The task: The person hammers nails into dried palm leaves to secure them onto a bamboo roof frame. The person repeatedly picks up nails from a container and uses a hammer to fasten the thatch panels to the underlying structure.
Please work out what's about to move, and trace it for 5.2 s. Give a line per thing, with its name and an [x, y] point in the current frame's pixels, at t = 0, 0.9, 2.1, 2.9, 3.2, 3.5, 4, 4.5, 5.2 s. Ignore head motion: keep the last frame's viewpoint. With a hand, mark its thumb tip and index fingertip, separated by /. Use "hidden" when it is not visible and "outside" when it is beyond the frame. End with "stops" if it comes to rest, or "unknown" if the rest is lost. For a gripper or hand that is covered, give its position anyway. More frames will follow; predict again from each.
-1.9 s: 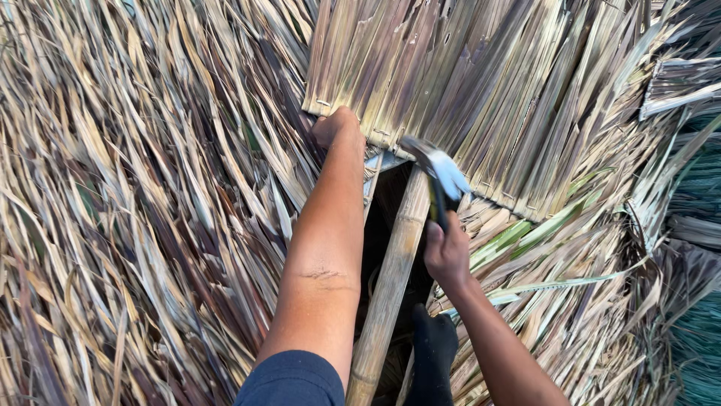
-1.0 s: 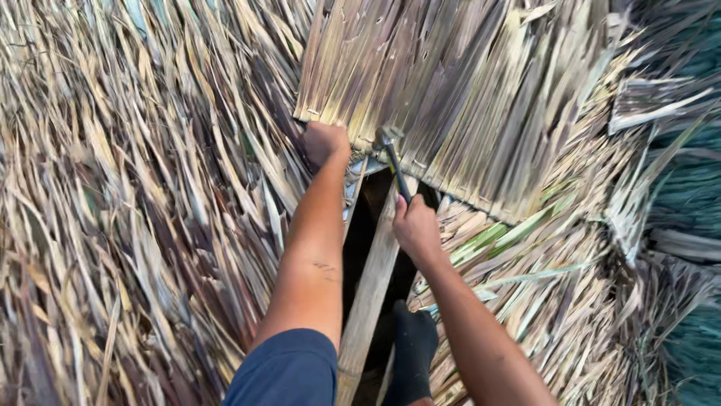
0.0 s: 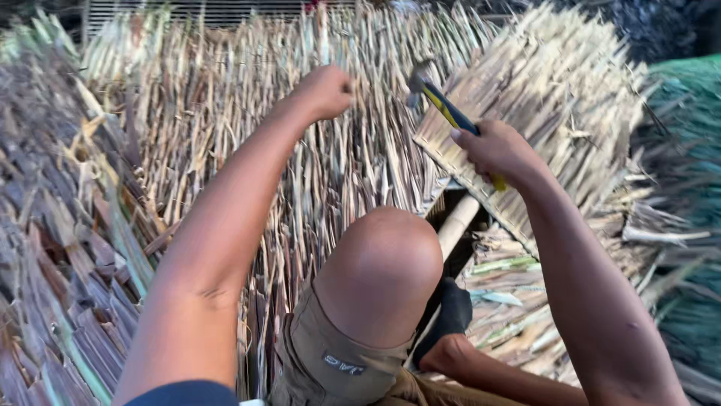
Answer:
claw hammer with yellow and black handle: [451, 115] [237, 196] outside outside [103, 372] [78, 294] outside [612, 208] [524, 249]
palm thatch panel with green streaks: hidden hidden outside outside outside hidden [329, 19] [560, 87] [526, 150]
left hand: [343, 101]/[342, 103] outside outside outside outside outside outside [482, 108]/[479, 109] [454, 186]/[452, 186]
right hand: [455, 131]/[474, 153] [284, 231]/[319, 222] outside outside/[149, 391] [133, 372]/[152, 360] [103, 305]/[123, 308] [501, 27]/[510, 48] [598, 226]/[594, 239] [515, 266]/[512, 277]

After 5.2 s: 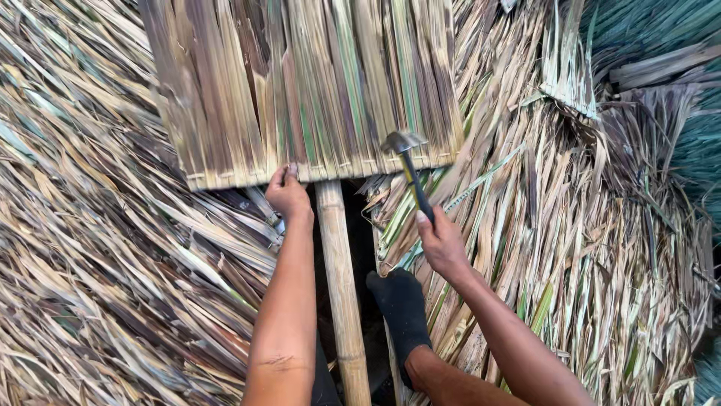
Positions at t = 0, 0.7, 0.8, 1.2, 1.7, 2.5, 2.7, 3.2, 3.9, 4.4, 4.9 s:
claw hammer with yellow and black handle: [415, 183] [409, 189] [407, 187] [408, 184] [416, 188] [409, 183] [410, 189] [432, 202] [432, 208] [400, 179] outside
palm thatch panel with green streaks: [304, 79] [318, 90] [314, 97] [315, 104] [311, 97] [318, 93] [316, 94] [314, 101] [314, 96] outside outside
left hand: [295, 162]/[294, 160] [371, 167]/[375, 161] [369, 168]/[374, 164] [368, 171]/[372, 168] [369, 169]/[373, 169] [346, 162]/[346, 162] [349, 164]/[347, 166] [351, 165]/[349, 166] [346, 165]/[349, 166] [291, 132]/[290, 135] outside
right hand: [419, 216]/[427, 223] [412, 216]/[422, 223] [412, 217]/[422, 225] [414, 214]/[419, 227] [411, 218]/[416, 228] [415, 216]/[416, 227] [416, 217]/[419, 231] [419, 224]/[417, 237] [416, 221]/[417, 222] [406, 210]/[419, 211] outside

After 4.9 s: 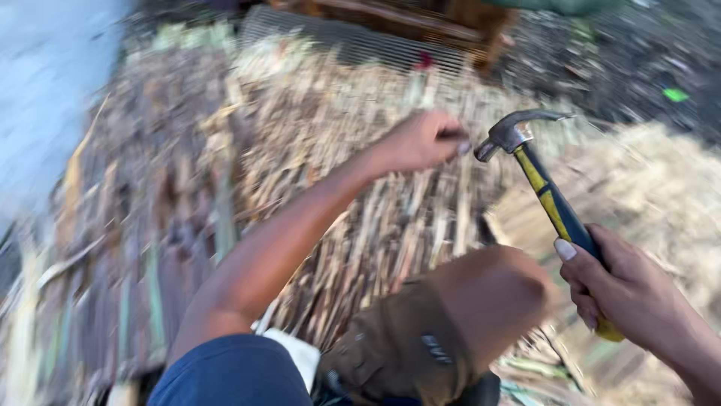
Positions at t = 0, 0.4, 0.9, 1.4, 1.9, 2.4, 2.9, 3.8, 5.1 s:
claw hammer with yellow and black handle: [552, 203] [285, 304] [270, 319] [274, 313] [618, 178] [520, 287] [536, 276] [526, 287] [548, 282]
palm thatch panel with green streaks: [597, 242] [597, 242] [597, 242] [597, 242] [597, 242] [593, 252] [581, 258] stops
left hand: [465, 148]/[459, 150] outside [302, 380]/[308, 369] outside [470, 197]/[473, 195] [507, 255]/[510, 253] [506, 258]/[509, 259] [490, 236]/[485, 233] [490, 228]/[483, 223]
right hand: [560, 248]/[570, 265] [311, 338]/[318, 342] [288, 362]/[297, 354] [303, 356]/[305, 353] [609, 218]/[599, 219] [506, 298]/[502, 311] [525, 284]/[517, 297] [514, 299]/[507, 315] [527, 287]/[518, 297]

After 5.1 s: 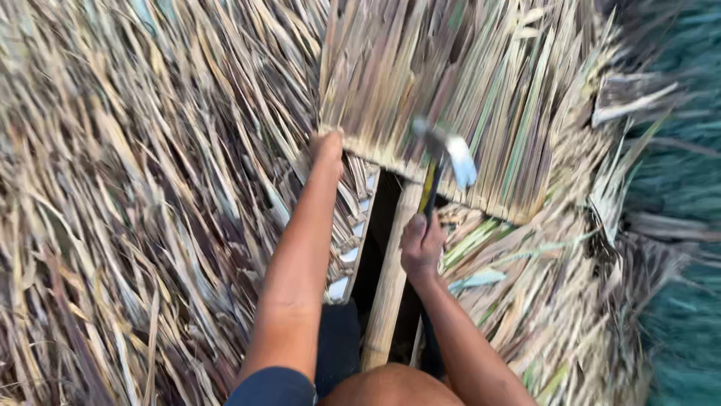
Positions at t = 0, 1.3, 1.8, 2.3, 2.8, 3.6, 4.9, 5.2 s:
claw hammer with yellow and black handle: [431, 183] outside outside outside outside outside [558, 205] [481, 238]
palm thatch panel with green streaks: [445, 96] outside outside outside outside outside outside hidden
brown palm thatch panel with purple streak: hidden outside outside outside outside hidden [466, 98] [461, 105]
left hand: [339, 135]/[328, 132] outside outside outside outside outside [390, 126]/[388, 117] [381, 165]/[375, 162]
right hand: [415, 211]/[414, 221] outside outside outside outside outside [539, 249]/[537, 261] [483, 258]/[482, 268]

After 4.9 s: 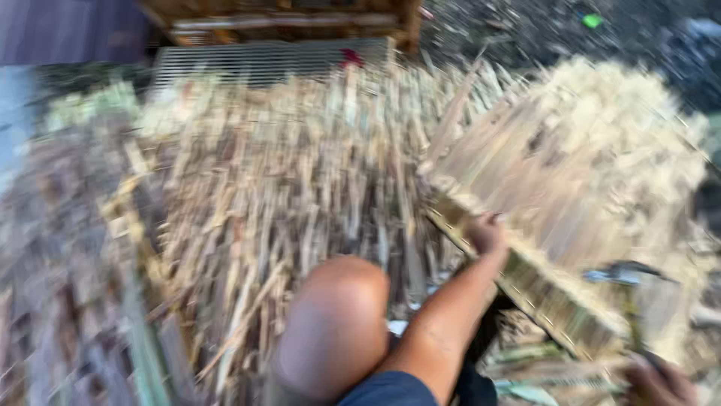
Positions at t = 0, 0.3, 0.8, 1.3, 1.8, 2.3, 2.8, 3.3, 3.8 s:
claw hammer with yellow and black handle: [633, 321] [552, 335] [559, 346] [542, 348] [553, 348] [560, 360] [543, 358] [544, 359] [543, 350]
brown palm thatch panel with purple streak: [563, 203] [558, 219] [560, 230] [562, 241] [550, 242] [545, 243] [549, 238] [531, 241] [532, 245]
left hand: [497, 216]/[497, 210] [475, 250]/[470, 247] [480, 256]/[478, 252] [522, 312]/[528, 310] [515, 318]/[523, 319] [511, 315]/[521, 321] [497, 318]/[500, 314] [501, 305]/[497, 309] [500, 307]/[496, 309]
right hand: [609, 358]/[605, 373] [550, 353]/[547, 365] [554, 368]/[555, 378] [532, 369]/[536, 383] [545, 369]/[540, 385] [548, 375]/[542, 385] [535, 377]/[533, 389] [539, 376]/[535, 393] [543, 372]/[541, 384]

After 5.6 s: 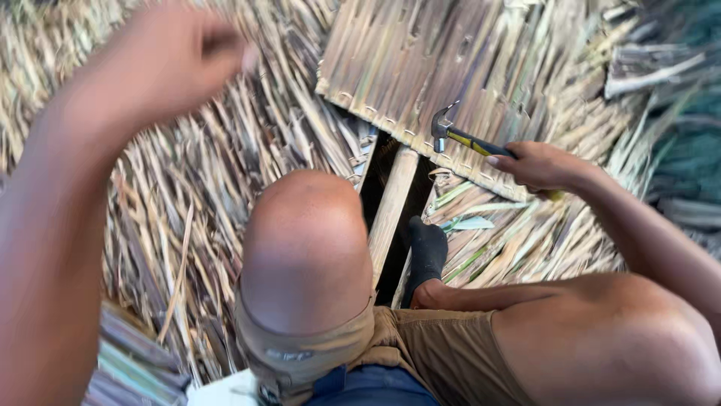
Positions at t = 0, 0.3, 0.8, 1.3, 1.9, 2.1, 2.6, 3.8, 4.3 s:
claw hammer with yellow and black handle: [482, 147] [397, 55] outside [162, 68] [403, 135] [407, 140] [404, 136] [407, 142] [397, 138]
brown palm thatch panel with purple streak: [439, 79] [439, 79] [439, 79] [439, 79] [449, 42] [447, 54] [436, 71] [442, 76] [437, 85]
left hand: [246, 46]/[248, 38] outside outside [149, 232]/[163, 222] [359, 95]/[364, 88] [380, 109]/[384, 104] [380, 119]/[384, 118] [354, 107]/[348, 107] [350, 116]/[343, 115]
right hand: [494, 160]/[513, 172] [444, 97]/[461, 114] outside [286, 181]/[295, 165] [401, 155]/[407, 165] [404, 162]/[410, 173] [397, 155]/[404, 167] [403, 159]/[407, 175] [395, 156]/[402, 167]

